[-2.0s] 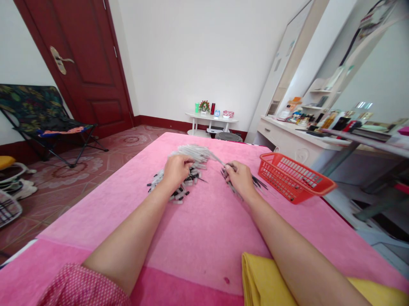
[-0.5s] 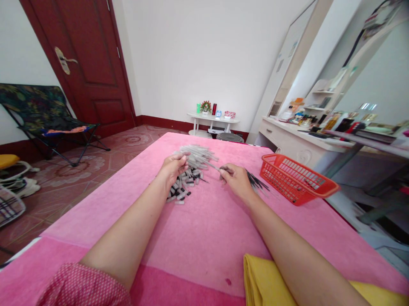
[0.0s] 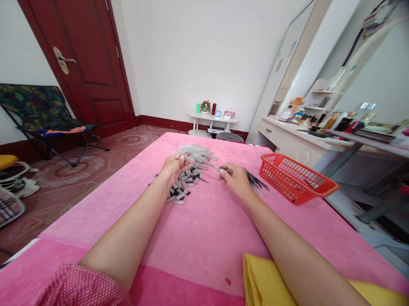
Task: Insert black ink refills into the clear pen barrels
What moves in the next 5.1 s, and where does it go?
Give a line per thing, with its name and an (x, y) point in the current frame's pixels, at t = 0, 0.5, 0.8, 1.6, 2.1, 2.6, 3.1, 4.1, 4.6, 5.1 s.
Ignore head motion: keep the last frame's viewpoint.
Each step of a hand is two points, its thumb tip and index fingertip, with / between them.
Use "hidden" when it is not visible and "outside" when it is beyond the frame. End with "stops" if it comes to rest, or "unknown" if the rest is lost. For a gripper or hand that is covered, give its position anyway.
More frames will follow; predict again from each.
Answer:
clear pen barrel: (212, 167) (210, 167) (208, 168) (209, 164) (210, 167) (221, 160) (281, 156) hidden hidden hidden
left hand: (185, 157)/(190, 155) (182, 156)/(185, 154) (187, 156)/(191, 156) (194, 159)/(191, 160) (196, 161)/(194, 161) (214, 161)/(211, 158) (205, 162)/(204, 162) (191, 171)/(198, 169) (186, 170)/(196, 165) (192, 169)/(195, 167)
right hand: (221, 170)/(219, 174) (219, 172)/(218, 175) (219, 173)/(217, 177) (225, 167)/(221, 169) (225, 166)/(225, 174) (231, 168)/(227, 166) (285, 158)/(286, 154) (225, 175)/(223, 173) (223, 176)/(219, 176) (223, 177)/(219, 176)

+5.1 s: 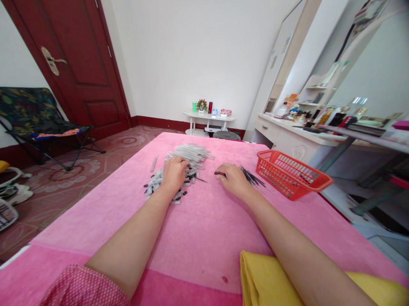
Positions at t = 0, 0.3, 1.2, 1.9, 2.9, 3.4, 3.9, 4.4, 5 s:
clear pen barrel: hidden hidden (199, 163) (200, 167) (198, 164) (162, 148) (182, 150) (168, 159) (179, 168)
black ink refill: hidden (226, 171) (223, 166) (221, 167) (207, 163) (166, 144) (186, 147) (171, 154) (182, 164)
left hand: (188, 169)/(191, 167) (199, 167)/(203, 161) (197, 168)/(204, 163) (198, 170)/(206, 166) (197, 167)/(205, 162) (172, 146)/(174, 141) (188, 150)/(191, 144) (175, 158)/(178, 151) (185, 167)/(190, 160)
right hand: (219, 175)/(216, 175) (223, 173)/(222, 174) (234, 170)/(232, 170) (236, 169)/(233, 169) (222, 160)/(221, 159) (172, 214)/(154, 212) (164, 221)/(163, 222) (206, 181)/(197, 178) (186, 194)/(180, 192)

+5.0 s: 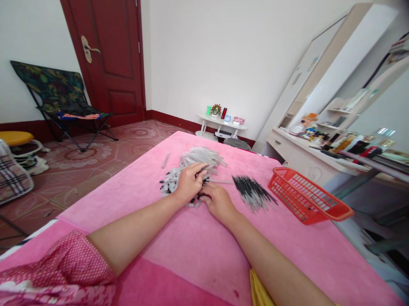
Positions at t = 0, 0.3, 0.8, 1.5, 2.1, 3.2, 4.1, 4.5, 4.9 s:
clear pen barrel: (200, 172) (203, 173) (205, 171) (213, 176) (214, 177) (215, 181) stops
black pen tip: hidden hidden (207, 187) (226, 180) (224, 179) (225, 182) hidden hidden hidden
left hand: (206, 171)/(211, 166) (207, 174)/(214, 169) (208, 173)/(214, 169) (211, 181)/(218, 177) (211, 182)/(218, 178) (209, 185)/(217, 182) stops
right hand: (202, 198)/(196, 195) (203, 199)/(200, 198) (209, 196)/(200, 193) (228, 179)/(227, 178) (225, 181)/(222, 177) (222, 185)/(222, 184) (224, 181)/(222, 191) stops

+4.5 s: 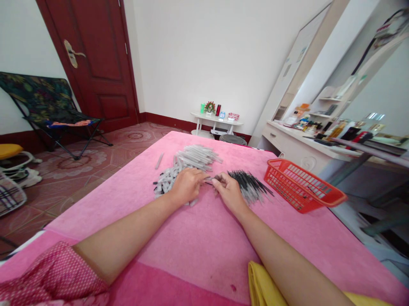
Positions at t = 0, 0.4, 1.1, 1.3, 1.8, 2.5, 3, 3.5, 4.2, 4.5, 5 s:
clear pen barrel: (207, 178) (208, 180) (209, 180) (208, 180) (206, 180) (210, 170) (208, 169) (209, 169) (219, 165) (212, 170) (211, 170)
left hand: (202, 182)/(211, 178) (203, 182)/(212, 180) (201, 184)/(211, 181) (201, 183)/(211, 181) (205, 183)/(212, 180) (169, 178)/(171, 175) (186, 165)/(184, 164) (195, 181)/(196, 180) (199, 178)/(203, 177) (197, 171)/(201, 165) (196, 168)/(198, 163)
right hand: (214, 180)/(215, 186) (215, 178)/(215, 188) (216, 177)/(215, 188) (215, 178)/(215, 190) (212, 179)/(214, 188) (223, 173)/(222, 181) (222, 173)/(221, 181) (223, 172)/(221, 179) (231, 169)/(228, 176) stops

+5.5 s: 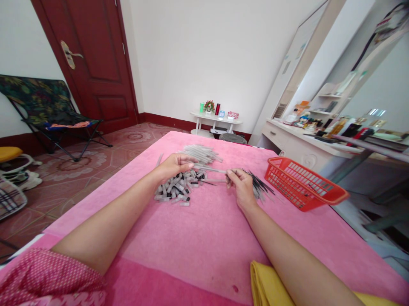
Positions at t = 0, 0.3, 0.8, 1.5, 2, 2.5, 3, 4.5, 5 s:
clear pen barrel: (211, 170) (208, 169) (207, 169) (208, 171) (225, 169) (282, 152) hidden hidden hidden
clear pen barrel: (158, 162) (158, 162) (158, 162) (158, 162) (158, 160) (158, 158) (155, 156) (198, 164) (199, 168)
left hand: (196, 166)/(198, 162) (193, 160)/(191, 167) (196, 160)/(194, 168) (196, 163)/(195, 169) (172, 155)/(171, 153) (160, 164)/(158, 160) (156, 161)/(157, 159) (202, 161)/(203, 159) (204, 163)/(203, 162)
right hand: (229, 171)/(229, 178) (226, 173)/(223, 175) (222, 176)/(218, 175) (221, 176)/(220, 184) (228, 175)/(227, 179) (283, 155)/(287, 155) (234, 175)/(234, 175) (226, 158)/(225, 158) (221, 161)/(221, 160)

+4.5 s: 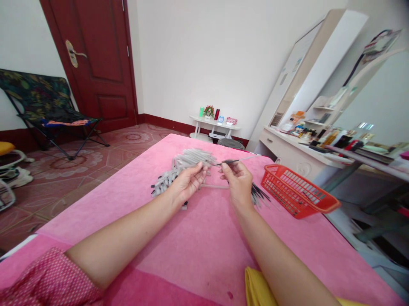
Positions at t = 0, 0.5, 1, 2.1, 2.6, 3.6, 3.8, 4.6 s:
clear pen barrel: (198, 169) (198, 173) (188, 161) (174, 156) (182, 161) (201, 173) stops
black ink refill: (225, 162) (221, 165) (201, 154) (182, 151) (190, 159) hidden hidden hidden
black pen tip: hidden hidden hidden hidden (203, 186) (217, 175) stops
left hand: (202, 166)/(202, 164) (203, 168)/(203, 167) (190, 157)/(190, 157) (178, 150)/(179, 149) (188, 159)/(188, 158) (206, 171)/(202, 173) stops
right hand: (225, 164)/(224, 164) (220, 167)/(220, 166) (210, 175)/(209, 173) (187, 205)/(185, 199) (205, 190)/(199, 187) (216, 178)/(215, 175) stops

